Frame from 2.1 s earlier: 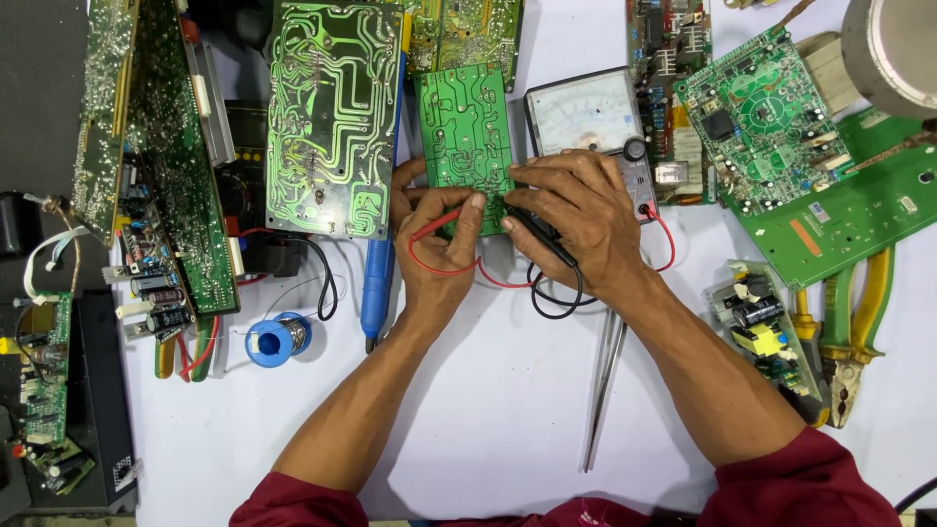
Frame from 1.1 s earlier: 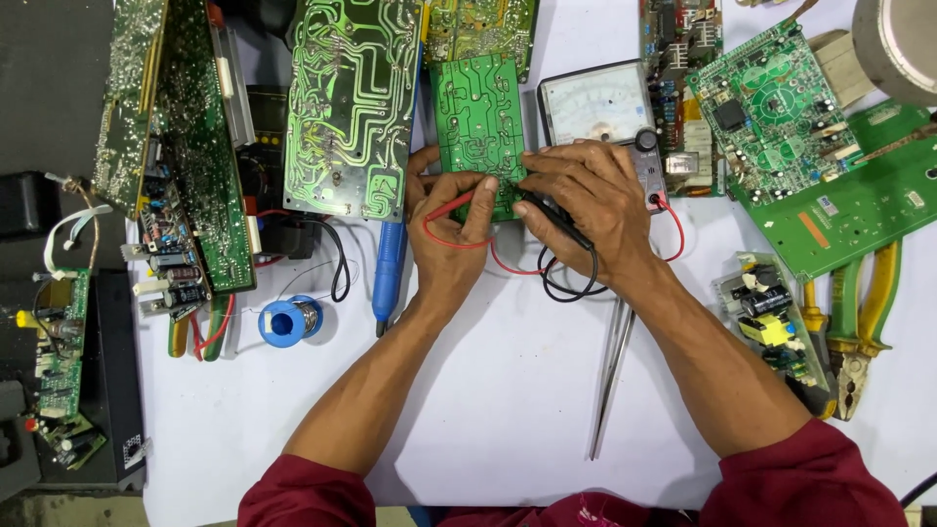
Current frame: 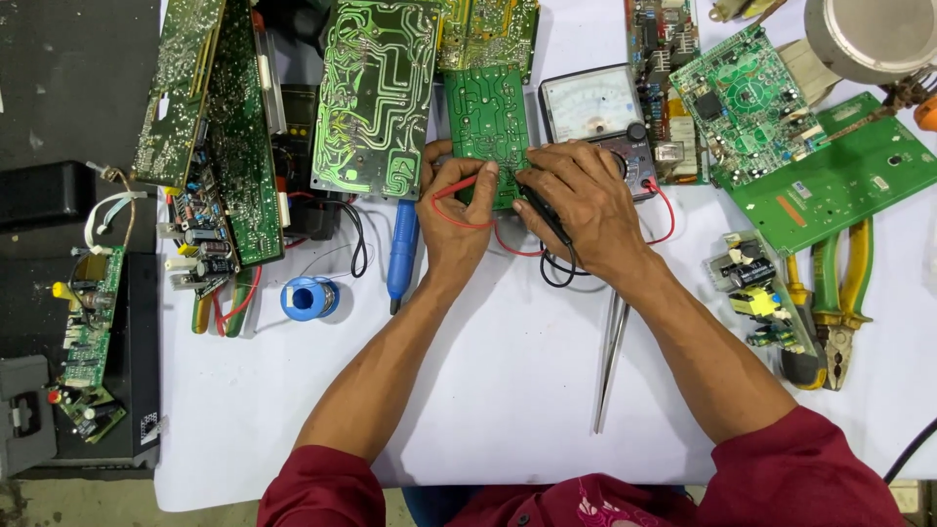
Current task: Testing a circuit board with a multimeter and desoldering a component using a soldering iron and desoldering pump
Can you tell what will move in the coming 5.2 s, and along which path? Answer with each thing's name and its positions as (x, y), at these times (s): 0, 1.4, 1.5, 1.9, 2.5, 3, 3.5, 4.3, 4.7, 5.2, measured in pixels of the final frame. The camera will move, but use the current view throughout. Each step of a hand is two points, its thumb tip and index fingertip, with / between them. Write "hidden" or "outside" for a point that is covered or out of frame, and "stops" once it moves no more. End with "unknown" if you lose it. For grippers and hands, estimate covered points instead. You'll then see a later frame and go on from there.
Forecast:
small green circuit board: (488, 135) (491, 138) (491, 140) (491, 146) (491, 142) (498, 134) (503, 131) stops
black multimeter probe: (543, 211) (555, 203) (554, 200) (566, 204) (559, 207) (557, 199) (555, 204) stops
right hand: (514, 197)/(519, 180) (525, 180)/(535, 178) (525, 180)/(535, 178) (524, 193)/(533, 187) (523, 198)/(529, 192) (520, 182)/(530, 179) (524, 183)/(530, 178) stops

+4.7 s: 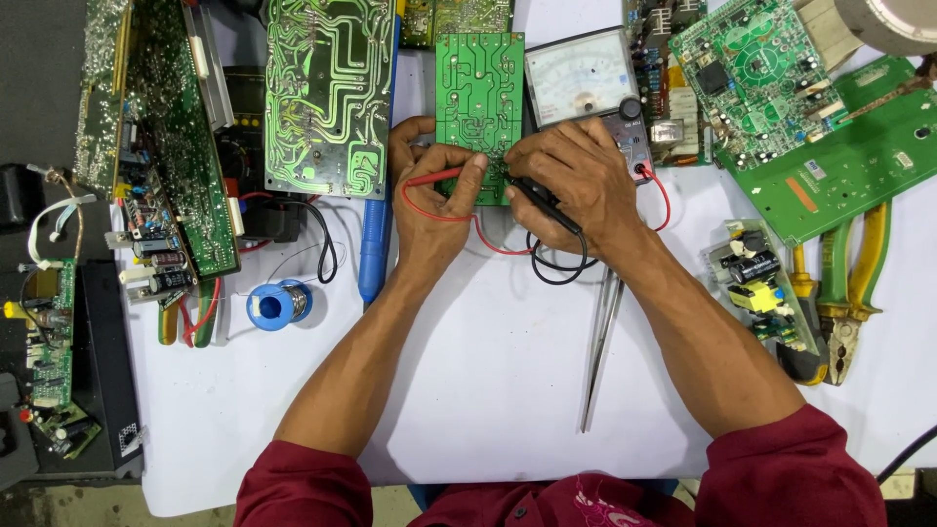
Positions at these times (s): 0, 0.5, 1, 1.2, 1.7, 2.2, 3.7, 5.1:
small green circuit board: (479, 117) (479, 117) (479, 117) (480, 117) (477, 116) (478, 116) (482, 118) (489, 148)
black multimeter probe: (546, 205) (543, 201) (545, 202) (547, 204) (543, 199) (542, 200) (525, 220) (531, 243)
blue desoldering pump: (378, 205) (378, 205) (378, 205) (378, 205) (378, 205) (378, 205) (378, 205) (398, 146)
left hand: (483, 153)/(477, 160) (482, 153)/(477, 161) (481, 153)/(476, 160) (478, 152)/(475, 160) (482, 152)/(477, 157) (481, 150)/(478, 156) (479, 149)/(475, 153) (413, 226)/(384, 182)
right hand: (503, 184)/(511, 180) (503, 185)/(511, 181) (501, 186)/(512, 182) (501, 187)/(516, 187) (502, 179)/(514, 181) (499, 179)/(514, 181) (502, 209)/(502, 184) outside

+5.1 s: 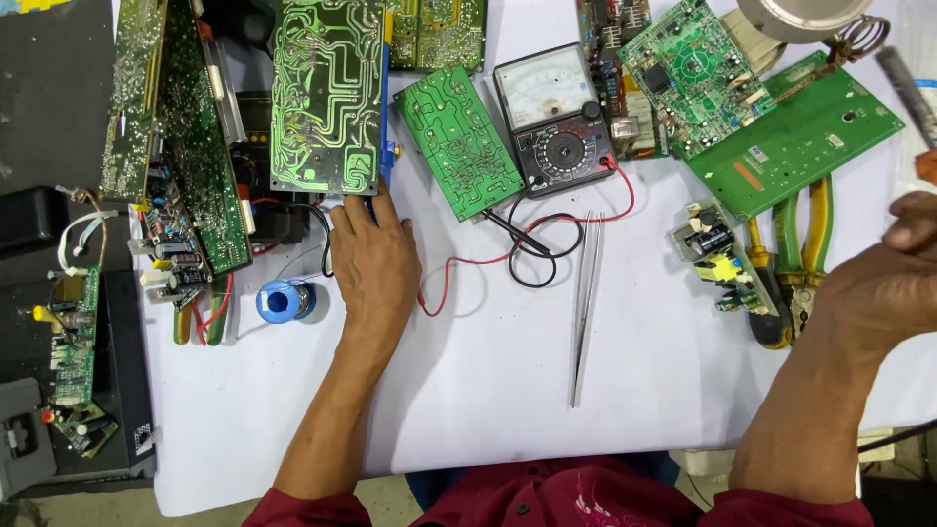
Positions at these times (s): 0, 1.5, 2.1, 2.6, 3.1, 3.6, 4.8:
blue desoldering pump: (387, 151) (516, 308) (351, 102) (367, 93) (363, 89) (528, 278) (358, 87)
orange soldering iron: (925, 161) (629, 200) (565, 240) (571, 238) (599, 230) (681, 171) (593, 216)
left hand: (402, 222)/(375, 181) (522, 345)/(508, 314) (320, 64)/(346, 28) (343, 84)/(364, 40) (349, 85)/(362, 40) (512, 299)/(517, 275) (302, 42)/(344, 38)
right hand: outside/(928, 200) (623, 223)/(594, 180) (546, 235)/(542, 219) (550, 231)/(546, 217) (581, 221)/(575, 201) (744, 205)/(676, 151) (567, 212)/(575, 192)

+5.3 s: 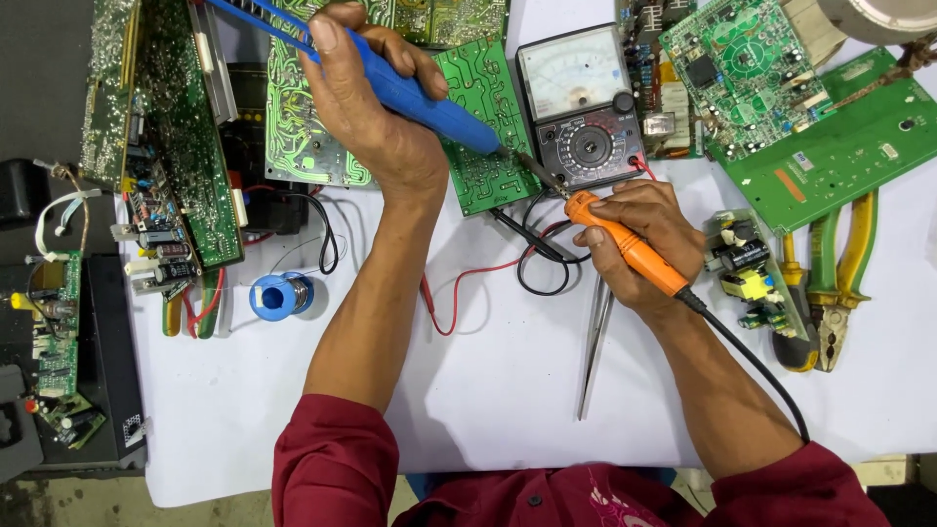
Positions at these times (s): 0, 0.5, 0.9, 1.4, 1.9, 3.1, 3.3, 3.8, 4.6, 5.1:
blue desoldering pump: (378, 79) (390, 78) (399, 73) (522, 190) (575, 306) (348, 102) (355, 100) (358, 102) (569, 278) (547, 257)
orange soldering iron: (627, 244) (629, 244) (631, 243) outside (605, 246) (606, 244) (603, 244) (613, 243) (669, 203) (741, 169)
left hand: (328, 42)/(368, 20) (351, 45)/(386, 25) (359, 45)/(388, 34) (552, 236)/(536, 205) (568, 317)/(560, 307) (287, 79)/(324, 28) (295, 81)/(340, 38) (308, 84)/(338, 37) (575, 287)/(595, 273) (527, 272)/(547, 264)
right hand: (596, 229)/(600, 210) (598, 229)/(603, 209) (599, 227)/(604, 209) outside (588, 266)/(564, 219) (575, 230)/(573, 214) (574, 229)/(571, 216) (591, 227)/(592, 209) (711, 230)/(655, 162) (775, 187)/(727, 129)

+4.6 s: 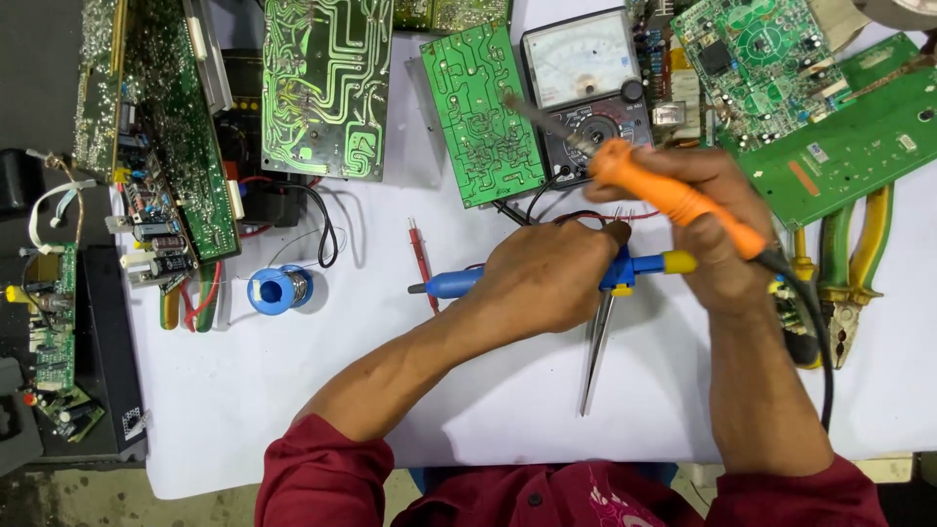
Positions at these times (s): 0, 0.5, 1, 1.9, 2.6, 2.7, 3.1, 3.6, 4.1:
blue desoldering pump: (571, 272) (549, 251) (319, 92) (355, 86) (551, 192) (577, 241) (561, 286) (310, 75) (311, 84)
orange soldering iron: (674, 198) (748, 163) (620, 221) (605, 227) (884, 90) outside (657, 242) (668, 207) (603, 230)
left hand: (577, 282)/(597, 268) (529, 267)/(549, 258) (250, 39)/(282, 2) (311, 55)/(326, 24) (550, 224)/(554, 188) (554, 258)/(575, 228) (582, 284)/(587, 282) (388, 92)/(370, 61) (234, 53)/(298, 18)
right hand: (717, 226)/(660, 155) (783, 182)/(734, 120) (594, 206)/(591, 184) (577, 216)/(575, 192) outside/(925, 92) outside/(915, 99) (650, 260)/(619, 207) (635, 193)/(634, 170) (564, 219)/(563, 201)

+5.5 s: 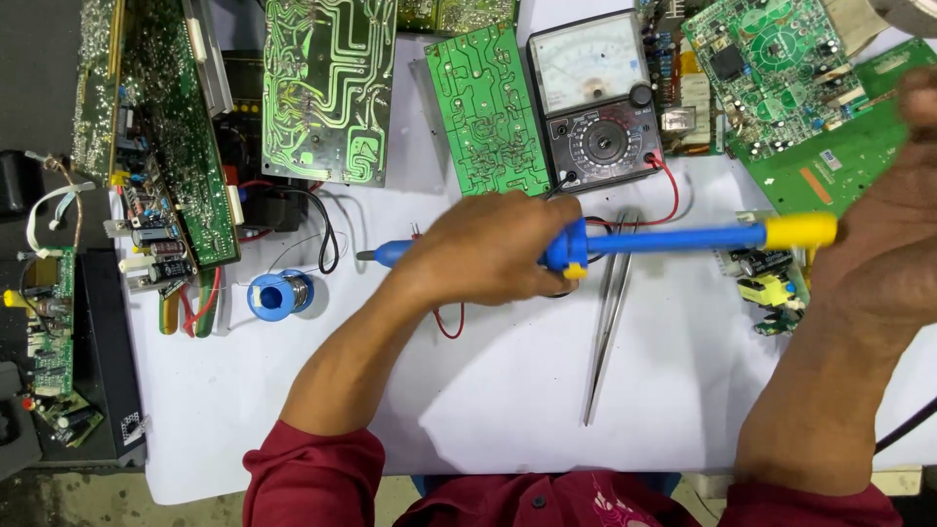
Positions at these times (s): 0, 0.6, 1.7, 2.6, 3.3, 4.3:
blue desoldering pump: (567, 247) (561, 298) (398, 100) (578, 242) (531, 245) (381, 92)
orange soldering iron: hidden (644, 234) (667, 247) outside (817, 163) (654, 231)
left hand: (566, 281)/(562, 246) (594, 309)/(587, 293) (384, 81)/(395, 59) (564, 271)/(570, 240) (504, 273)/(521, 249) (345, 71)/(363, 34)
right hand: outside/(902, 84) (656, 258)/(610, 198) (624, 224)/(621, 219) outside (810, 168)/(779, 126) (618, 216)/(606, 205)

